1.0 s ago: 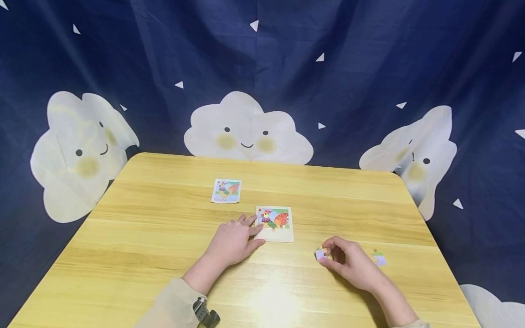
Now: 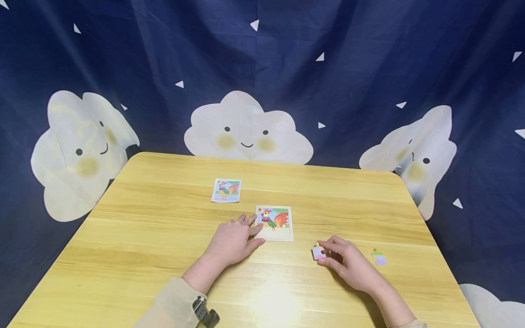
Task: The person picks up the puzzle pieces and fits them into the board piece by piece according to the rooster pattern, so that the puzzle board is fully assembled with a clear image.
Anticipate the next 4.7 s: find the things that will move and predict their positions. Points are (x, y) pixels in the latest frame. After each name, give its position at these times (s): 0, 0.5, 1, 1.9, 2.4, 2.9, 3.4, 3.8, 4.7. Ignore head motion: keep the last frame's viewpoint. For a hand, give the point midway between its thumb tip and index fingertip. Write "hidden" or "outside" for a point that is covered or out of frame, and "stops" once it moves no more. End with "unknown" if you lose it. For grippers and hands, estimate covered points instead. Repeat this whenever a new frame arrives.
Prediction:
lavender corner puzzle piece with yellow tab: (318, 252) (311, 242) (294, 235) (270, 232) (264, 231) stops
right hand: (316, 254) (310, 243) (292, 236) (268, 232) (261, 233) stops

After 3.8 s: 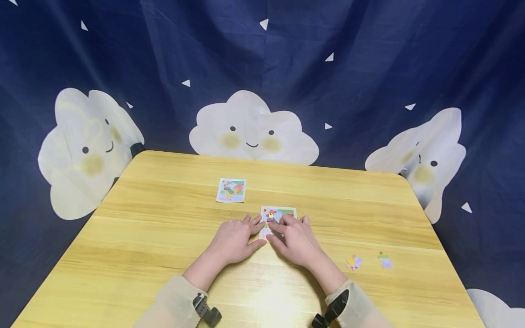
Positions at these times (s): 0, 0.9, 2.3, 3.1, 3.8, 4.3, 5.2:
right hand: (266, 232) (265, 233) (270, 237) (282, 240) (340, 247) (357, 272) (352, 264)

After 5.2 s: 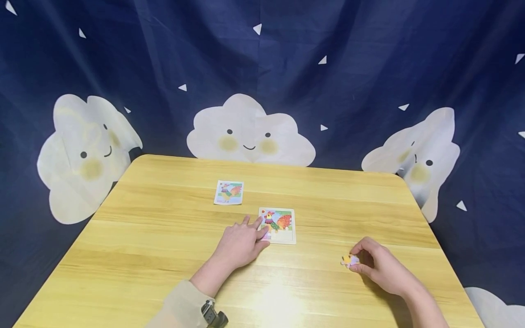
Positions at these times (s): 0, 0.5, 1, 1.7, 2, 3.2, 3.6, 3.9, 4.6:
yellow and lavender puzzle piece: (350, 261) (343, 256) (338, 248) (328, 242) (322, 239) (298, 234) (288, 235) (282, 234) (276, 234)
right hand: (349, 263) (342, 258) (339, 247) (323, 245) (317, 240) (294, 237) (284, 237) (277, 237) (270, 236)

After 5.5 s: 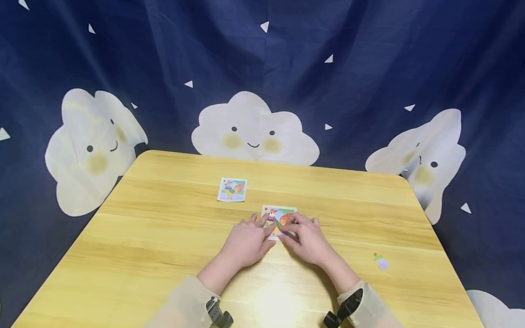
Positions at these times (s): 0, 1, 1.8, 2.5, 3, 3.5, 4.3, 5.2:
green and lavender puzzle piece: (381, 261) (381, 261) (381, 261) (381, 261) (381, 261) (381, 258) (365, 253) (357, 246)
right hand: (278, 235) (279, 235) (299, 236) (352, 241) (375, 253) (380, 259) (363, 254) (355, 247)

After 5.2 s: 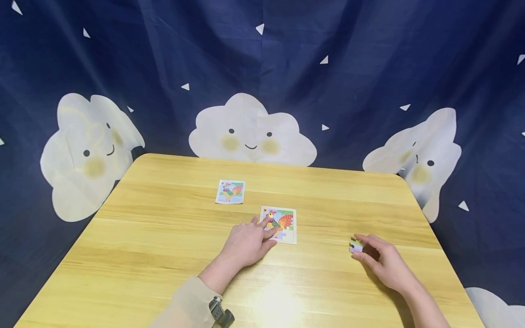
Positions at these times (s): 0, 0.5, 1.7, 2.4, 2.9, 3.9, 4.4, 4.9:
green and lavender puzzle piece: (356, 246) (354, 245) (313, 232) (292, 233) (288, 233) stops
right hand: (354, 247) (350, 247) (309, 231) (289, 234) (284, 233) (286, 234) stops

